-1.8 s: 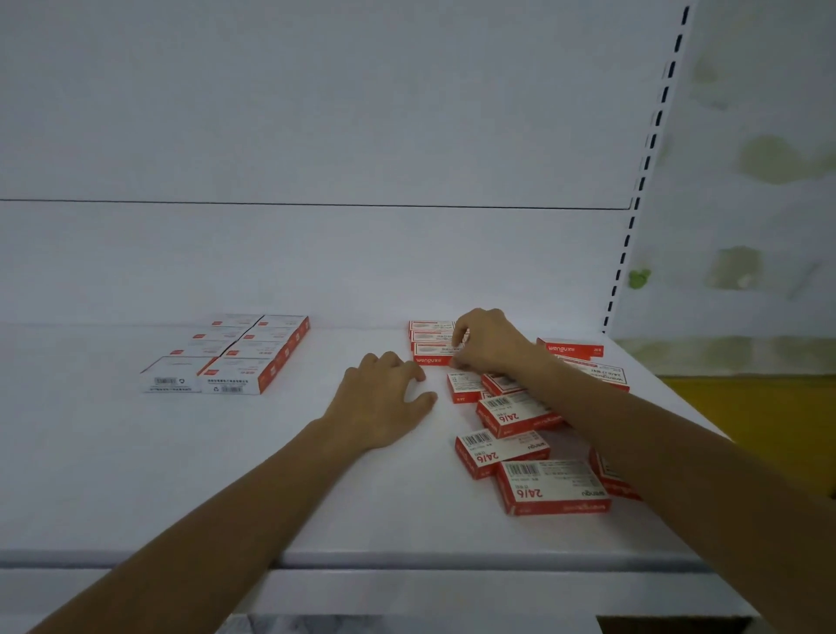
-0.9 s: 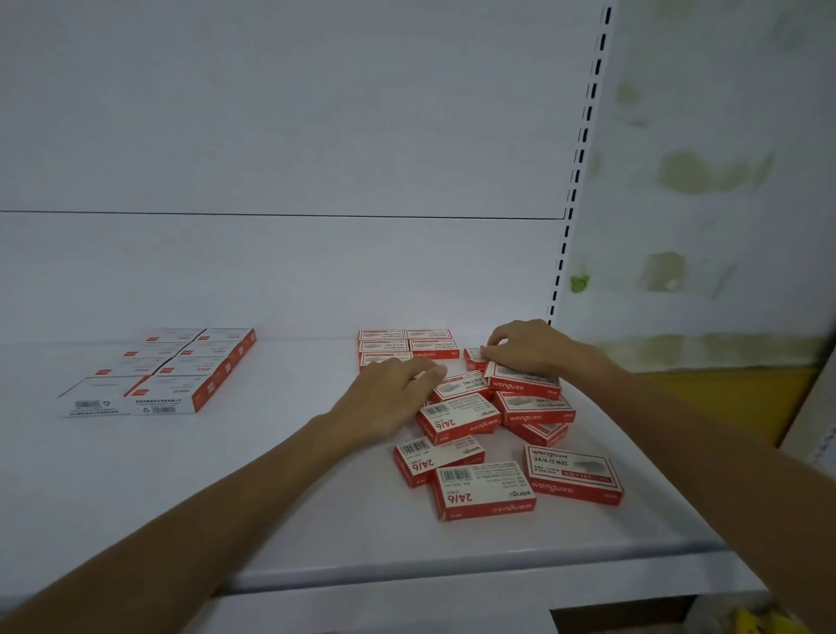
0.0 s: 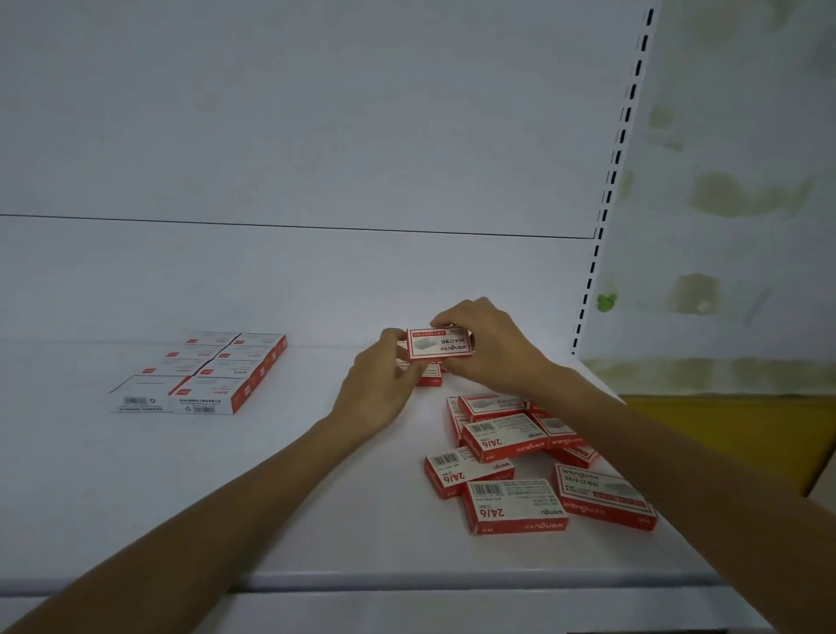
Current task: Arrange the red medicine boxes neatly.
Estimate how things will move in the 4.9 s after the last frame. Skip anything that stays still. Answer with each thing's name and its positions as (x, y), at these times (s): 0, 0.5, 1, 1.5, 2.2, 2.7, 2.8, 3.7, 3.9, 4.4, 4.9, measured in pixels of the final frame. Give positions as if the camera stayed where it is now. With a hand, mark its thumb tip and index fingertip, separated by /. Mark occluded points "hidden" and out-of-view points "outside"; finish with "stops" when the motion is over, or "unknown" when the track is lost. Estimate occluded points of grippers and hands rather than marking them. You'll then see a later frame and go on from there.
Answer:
red and white medicine box: (439, 342) (417, 334) (433, 341) (440, 334) (466, 374) (456, 373) (455, 373) (469, 376) (469, 376) (469, 376) (458, 381)
red and white medicine box: hidden hidden hidden hidden hidden hidden hidden (513, 383) (514, 381) (509, 378) (494, 362)
red and white 24/6 box: (504, 435) (504, 435) (504, 435) (504, 435) (504, 435) (504, 435) (504, 435) (514, 439) (534, 439) (541, 442) (537, 446)
left hand: (426, 356)/(410, 331) (396, 337)/(384, 324) (423, 340)/(412, 325) (430, 332)/(415, 316) (468, 406)/(463, 396) (466, 406)/(460, 395) (467, 408)/(460, 395) (523, 435)/(477, 379) (545, 435)/(491, 382) (534, 417)/(504, 377) (464, 405)/(456, 375)
right hand: (438, 357)/(431, 322) (410, 355)/(406, 284) (413, 364)/(421, 301) (424, 353)/(433, 293) (471, 383)/(460, 356) (461, 382)/(471, 353) (461, 382)/(474, 357) (511, 368)/(515, 382) (518, 366)/(521, 375) (510, 378)/(505, 372) (495, 338)/(487, 347)

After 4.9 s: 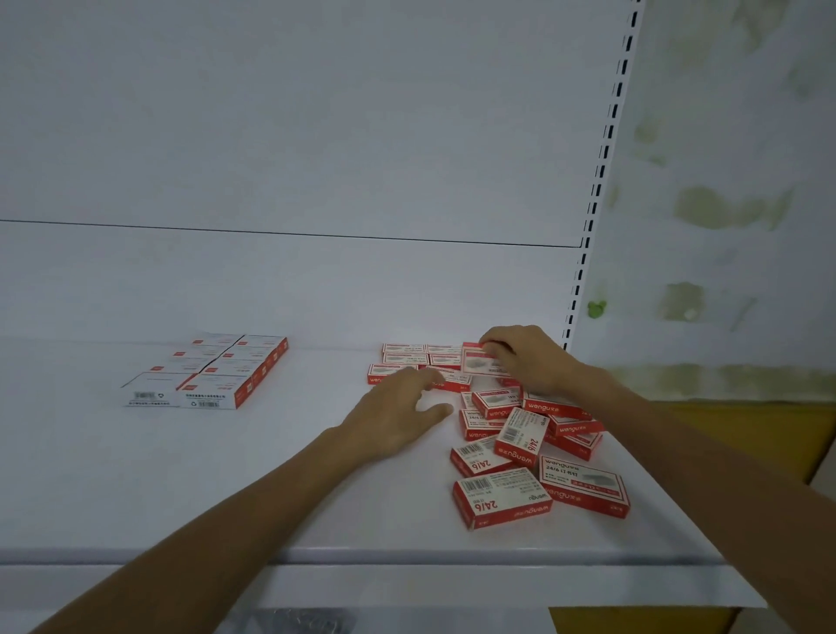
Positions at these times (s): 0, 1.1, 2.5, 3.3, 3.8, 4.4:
red and white medicine box: (483, 362) (384, 377) (388, 351) (399, 387) (413, 390) (413, 390)
red and white medicine box: (475, 348) (475, 348) (475, 348) (475, 348) (494, 362) (509, 373)
left hand: (454, 401)/(447, 374) (373, 364)/(371, 359) (381, 357)/(370, 337) (385, 387)/(384, 381) (394, 385)/(390, 368) (507, 389)/(496, 371)
right hand: (484, 339)/(477, 348) (442, 381)/(403, 355) (405, 356)/(406, 336) (414, 392)/(411, 375) (441, 359)/(443, 347) (510, 378)/(512, 365)

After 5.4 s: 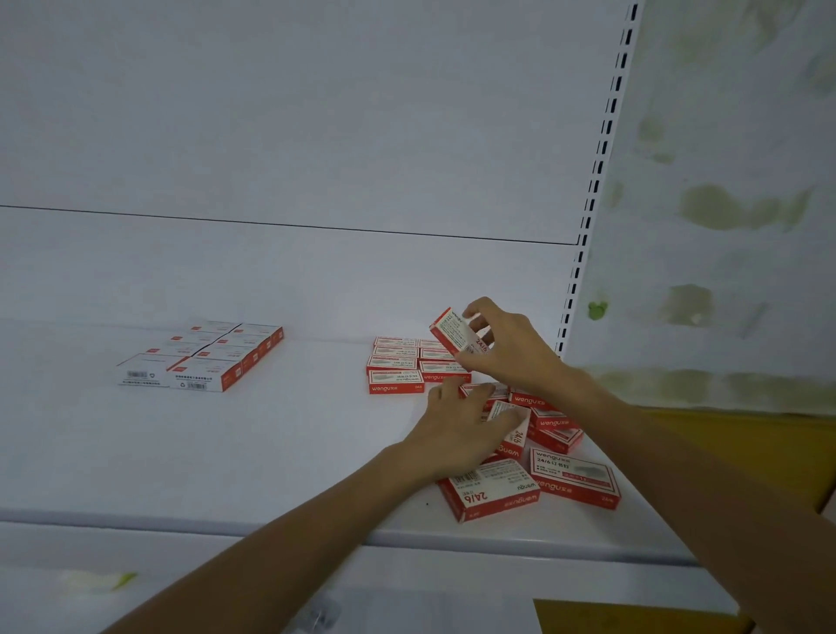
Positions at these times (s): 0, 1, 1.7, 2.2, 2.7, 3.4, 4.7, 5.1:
red and white medicine box: (457, 333) (445, 358) (454, 343) (424, 346) (423, 347) (407, 347) (441, 374) (441, 375)
red and white 24/6 box: (490, 488) (490, 488) (490, 488) (490, 488) (490, 488) (490, 488) (503, 496) (513, 493)
left hand: (519, 404)/(498, 376) (473, 426)/(484, 389) (408, 342)/(410, 342) (395, 348)/(400, 334) (401, 347)/(405, 335) (388, 330)/(393, 334) (526, 460)/(484, 392) (535, 456)/(486, 396)
right hand: (451, 353)/(457, 313) (447, 379)/(442, 342) (451, 371)/(454, 334) (420, 366)/(414, 329) (416, 367)/(413, 331) (409, 376)/(398, 321) (463, 380)/(448, 371) (454, 380)/(453, 374)

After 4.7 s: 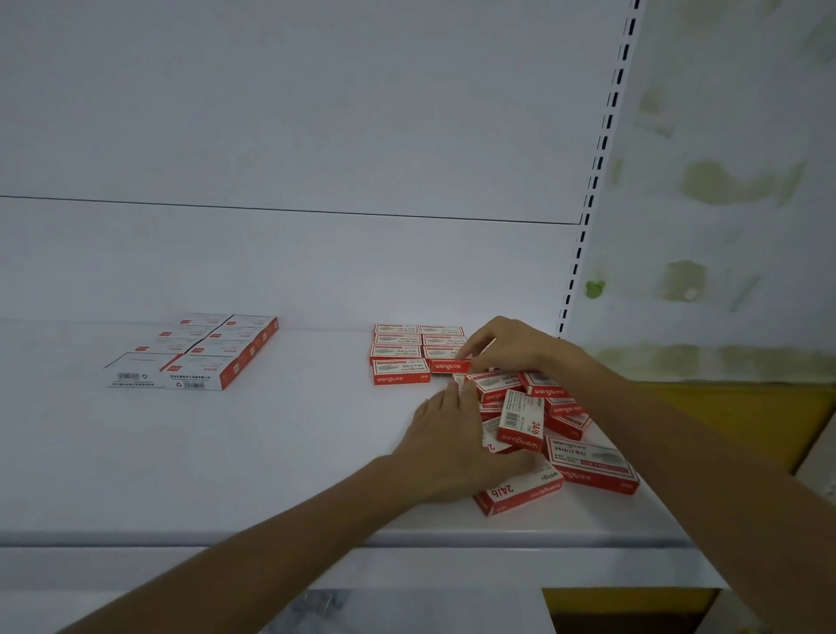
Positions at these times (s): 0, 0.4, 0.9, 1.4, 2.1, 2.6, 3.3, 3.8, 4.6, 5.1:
red and white medicine box: (547, 384) (547, 384) (547, 384) (547, 384) (561, 381) (557, 363) (541, 340) (430, 348) (360, 406) (353, 403)
red and white 24/6 box: (522, 418) (522, 418) (522, 418) (534, 421) (531, 418) (567, 414) (563, 420) stops
red and white medicine box: (496, 384) (496, 384) (496, 384) (496, 384) (512, 382) (519, 381) (531, 380) stops
red and white 24/6 box: (520, 485) (528, 480) (537, 480) (530, 476) (530, 476) (563, 480) stops
left hand: (542, 448)/(494, 379) (550, 444)/(495, 383) (559, 441)/(499, 381) (531, 404)/(510, 379) (549, 419)/(512, 367) (586, 418)/(531, 367) (528, 360)/(502, 330) (406, 341)/(410, 317) (379, 394)/(369, 390) (390, 410)/(385, 401)
right hand: (470, 367)/(453, 358) (461, 367)/(459, 361) (464, 373)/(474, 365) (478, 318)/(479, 334) (529, 392)/(529, 367) (529, 366)/(526, 359) (508, 361)/(516, 324) (424, 362)/(432, 329) (405, 399)/(407, 384) (398, 385)/(409, 374)

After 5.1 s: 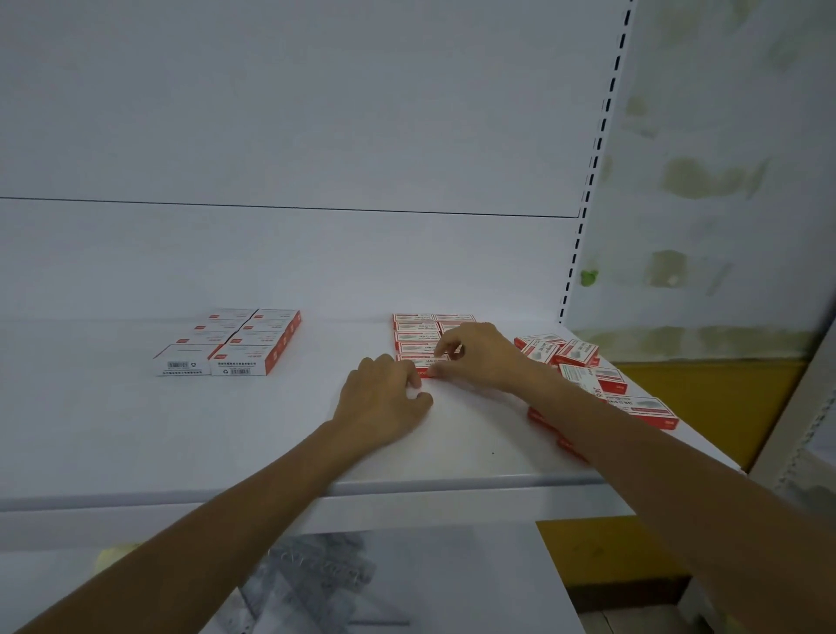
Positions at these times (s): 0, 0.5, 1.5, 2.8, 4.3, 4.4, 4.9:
red and white 24/6 box: (581, 380) (586, 392) (505, 334) (461, 310) (469, 371) (467, 367) (470, 362)
left hand: (427, 385)/(418, 379) (615, 411)/(577, 376) (491, 353)/(483, 321) (460, 322)/(440, 290) (468, 393)/(447, 374) (467, 392)/(446, 375) (467, 396)/(447, 384)
right hand: (428, 364)/(436, 355) (554, 362)/(591, 372) (523, 349)/(506, 301) (469, 320)/(471, 314) (467, 369)/(465, 351) (471, 366)/(471, 352) (491, 345)/(489, 328)

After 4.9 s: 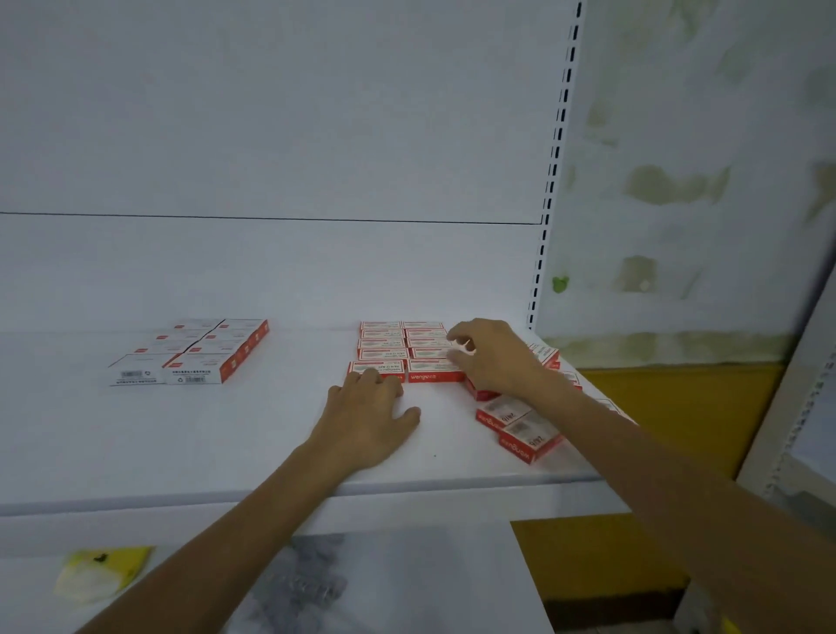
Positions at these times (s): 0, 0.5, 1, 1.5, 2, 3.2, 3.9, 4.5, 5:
red and white medicine box: (546, 357) (531, 355) (520, 349) (384, 336) (363, 363) (368, 387) (380, 384) stops
red and white medicine box: (500, 352) (500, 352) (500, 352) (500, 352) (500, 352) (500, 352) (500, 350) (492, 360) (437, 379)
left hand: (418, 400)/(402, 388) (412, 400)/(401, 390) (412, 398)/(402, 386) (368, 332)/(384, 343) (324, 341)/(340, 344) (353, 400)/(348, 390) (454, 393)/(455, 390) (464, 401)/(462, 390) (398, 408)/(394, 397)
right hand: (446, 349)/(447, 333) (518, 367)/(531, 335) (506, 359)/(530, 330) (387, 367)/(393, 313) (376, 374)/(379, 343) (389, 388)/(390, 358) (510, 362)/(492, 333) (487, 366)/(486, 343) (433, 385)/(433, 356)

